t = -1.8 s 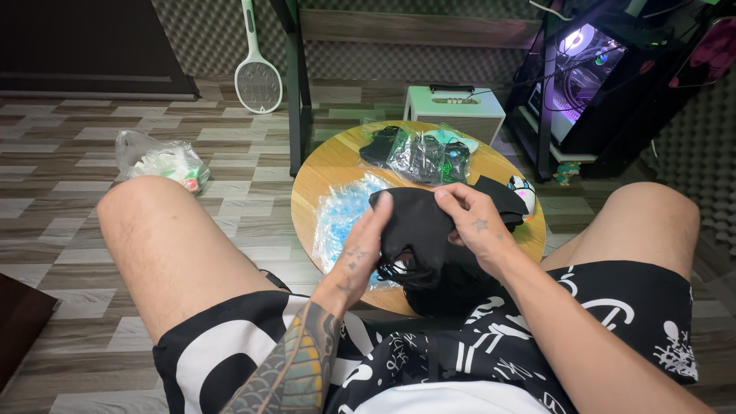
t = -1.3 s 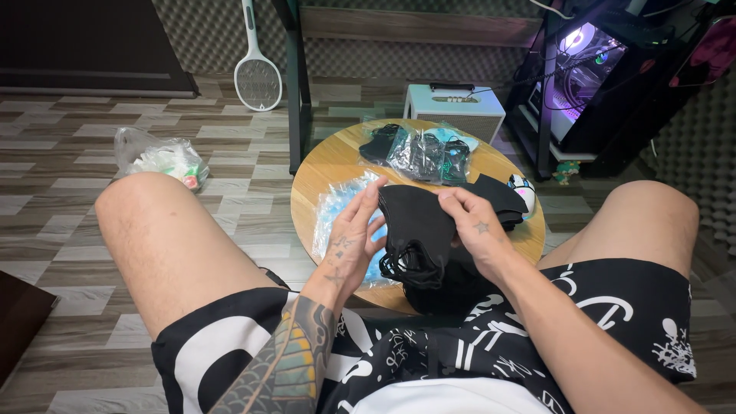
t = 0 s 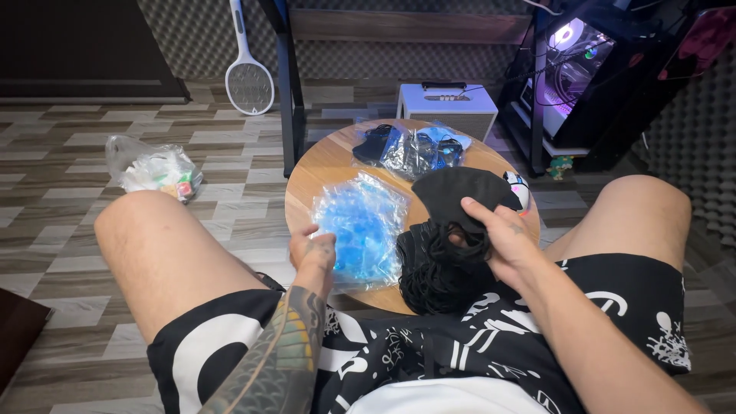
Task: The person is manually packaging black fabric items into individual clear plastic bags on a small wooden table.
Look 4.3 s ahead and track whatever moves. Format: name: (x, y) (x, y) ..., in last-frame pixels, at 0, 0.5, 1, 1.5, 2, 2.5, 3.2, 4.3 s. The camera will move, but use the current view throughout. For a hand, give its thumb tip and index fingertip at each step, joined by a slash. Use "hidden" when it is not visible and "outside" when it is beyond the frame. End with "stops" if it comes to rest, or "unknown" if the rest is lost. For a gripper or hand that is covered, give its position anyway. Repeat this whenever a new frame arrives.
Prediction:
stack of black fabric masks: (462, 198) (447, 203) (450, 197) (453, 202) (485, 120) (466, 178) (446, 179) (391, 163)
clear plastic bag: hidden (374, 156) (401, 150) (406, 156) (422, 194) (435, 192) (442, 171) (391, 146)
left hand: (337, 242)/(322, 230) (367, 160)/(364, 154) (365, 163)/(354, 150) (385, 171)/(381, 143) (406, 182)/(415, 147) (428, 189)/(447, 142) (406, 98)/(343, 49) (378, 116)/(377, 123)
right hand: (463, 199)/(469, 209) (453, 194)/(434, 205) (457, 200)/(464, 208) (459, 208)/(463, 207) (486, 133)/(479, 126) (459, 183)/(485, 176) (468, 172)/(450, 182) (517, 188)/(495, 214)

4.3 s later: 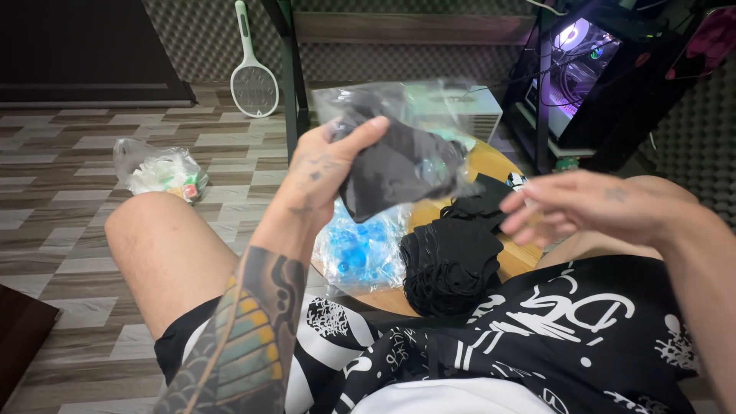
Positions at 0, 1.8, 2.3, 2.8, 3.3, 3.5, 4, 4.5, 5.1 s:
stack of black fabric masks: hidden hidden hidden hidden hidden hidden (462, 240) (396, 219) (385, 222)
left hand: (384, 120)/(382, 127) (381, 205)/(374, 204) (381, 213)/(376, 214) (372, 218)/(371, 216) (396, 238)/(397, 234) (399, 238)/(399, 234) (412, 235)/(405, 229) (398, 218)/(392, 223) (375, 219)/(372, 226)

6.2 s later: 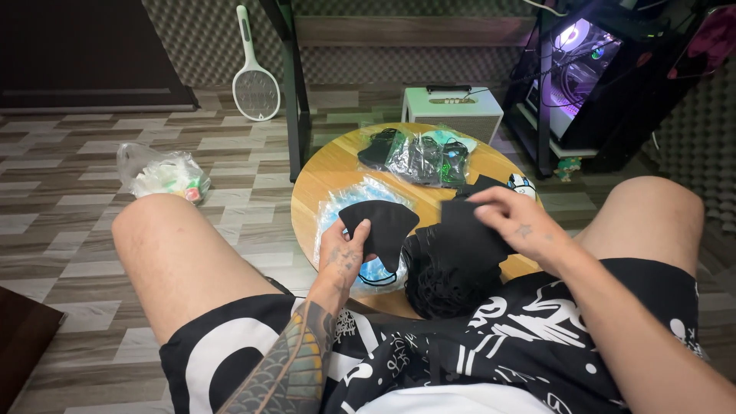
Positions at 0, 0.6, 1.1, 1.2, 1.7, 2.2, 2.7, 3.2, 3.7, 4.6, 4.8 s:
stack of black fabric masks: (382, 228) (399, 231) (401, 232) (398, 230) (381, 233) (381, 234) (382, 235) (383, 234) (394, 238) (402, 231) (389, 230)
black fabric mask: (471, 233) (411, 233) (410, 234) hidden hidden hidden hidden hidden hidden hidden hidden
black fabric mask: hidden hidden hidden hidden hidden hidden (455, 249) (472, 232) (409, 239) hidden hidden
left hand: (369, 218)/(365, 221) (399, 222)/(404, 228) (408, 222)/(408, 232) (402, 221)/(400, 228) (375, 216)/(372, 226) (375, 217)/(372, 226) (377, 220)/(373, 228) (377, 220)/(375, 229) (408, 228)/(409, 240) (408, 228)/(405, 236) (391, 227)/(387, 230)
right hand: (480, 209)/(469, 201) (415, 212)/(415, 205) (414, 204)/(413, 209) (421, 198)/(422, 205) (464, 247)/(471, 228) (464, 247)/(471, 230) (465, 246)/(474, 233) (479, 208)/(480, 203) (403, 216)/(406, 209) (427, 197)/(420, 206) (470, 208)/(466, 205)

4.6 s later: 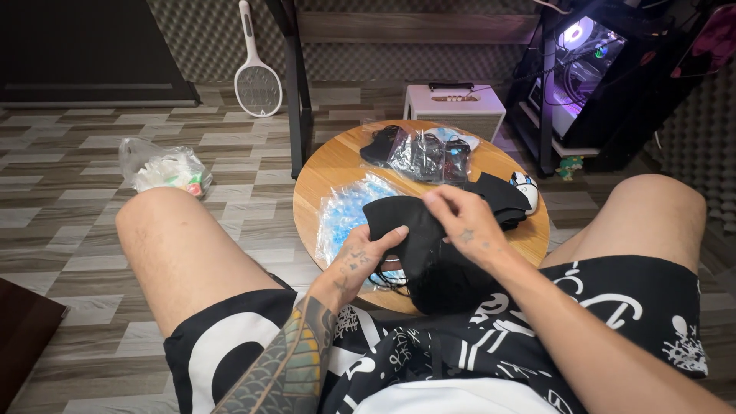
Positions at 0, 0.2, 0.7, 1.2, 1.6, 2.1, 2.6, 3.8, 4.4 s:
stack of black fabric masks: (405, 228) (392, 227) (390, 227) (392, 228) (389, 224) (404, 233) (410, 233) (389, 218) (383, 218)
black fabric mask: hidden hidden (458, 247) (468, 238) (454, 248) (415, 234) hidden hidden hidden
black fabric mask: hidden hidden hidden hidden hidden hidden hidden (453, 246) (453, 216)
left hand: (411, 225)/(408, 232) (394, 223)/(390, 226) (389, 223)/(387, 224) (388, 226)/(389, 225) (387, 225)/(390, 226) (413, 228)/(412, 237) (392, 199)/(415, 220) (389, 221)/(389, 220) (382, 221)/(380, 221)
right hand: (431, 194)/(423, 203) (473, 206)/(469, 202) (471, 247)/(478, 228) (486, 219)/(483, 218) (466, 220)/(459, 216) (422, 213)/(427, 209) (421, 211)/(426, 201) (466, 248)/(476, 227) (469, 196)/(467, 186)

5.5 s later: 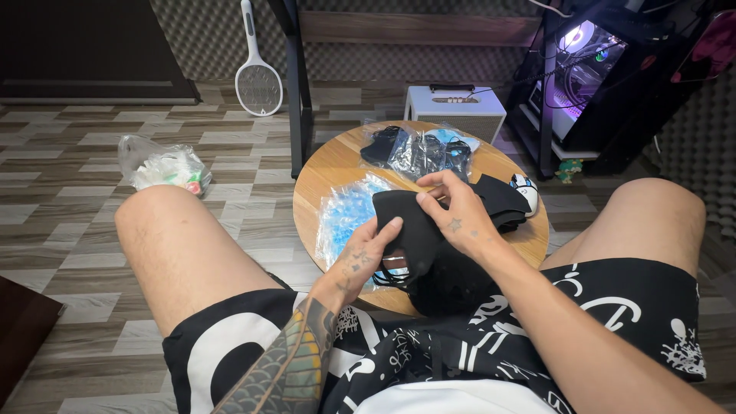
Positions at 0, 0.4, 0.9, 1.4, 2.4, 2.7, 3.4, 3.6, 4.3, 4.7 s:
stack of black fabric masks: (409, 225) (415, 233) (409, 228) (379, 223) (381, 221) (382, 217) (413, 233) stops
black fabric mask: hidden hidden hidden (458, 247) (470, 229) (425, 235) (418, 233) hidden hidden hidden
left hand: (407, 213)/(414, 222) (387, 196)/(391, 188) (371, 189)/(388, 192) (379, 219)/(376, 226) (378, 220)/(376, 226) (402, 220)/(402, 232) (400, 207)/(418, 230) (402, 206)/(412, 217) (383, 198)/(388, 192) (374, 192)/(385, 191)
right hand: (421, 197)/(421, 185) (424, 203)/(416, 195) (422, 198)/(413, 193) (467, 219)/(468, 205) (486, 210)/(486, 204) (441, 214)/(439, 209) (428, 208)/(433, 205) (427, 205)/(431, 198) (437, 199)/(424, 197) (432, 198)/(423, 195)

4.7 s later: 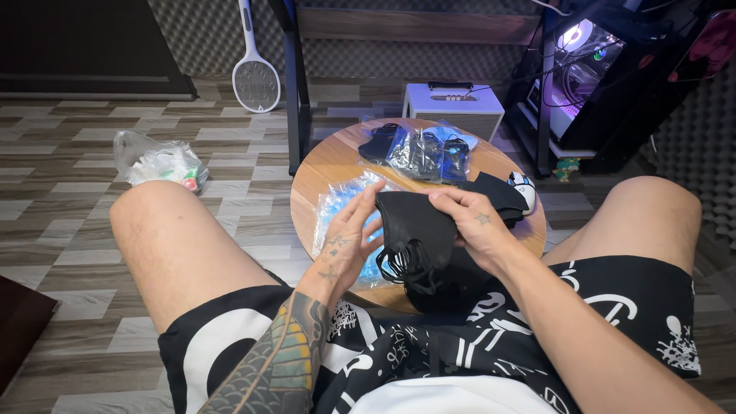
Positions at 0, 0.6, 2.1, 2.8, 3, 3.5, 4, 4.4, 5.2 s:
stack of black fabric masks: (415, 228) (389, 213) (383, 214) (414, 225) (413, 222) (392, 214) (383, 218) (382, 219) (389, 213)
black fabric mask: hidden (456, 245) (422, 226) (419, 225) hidden hidden hidden hidden hidden
black fabric mask: hidden hidden hidden hidden hidden hidden (453, 247) (455, 240) (414, 229)
left hand: (372, 188)/(384, 188) (385, 216)/(385, 223) (402, 217)/(399, 227) (397, 197)/(414, 218) (421, 222)/(418, 224) (394, 218)/(394, 220) (381, 221)/(375, 219) (382, 221)/(375, 219) (404, 223)/(399, 229)
right hand: (431, 195)/(422, 191) (460, 191)/(452, 191) (436, 202)/(435, 197) (423, 197)/(426, 181) (421, 194)/(419, 182) (457, 224)/(460, 215) (464, 265)/(471, 241) (467, 235)/(472, 226) (424, 204)/(424, 201)

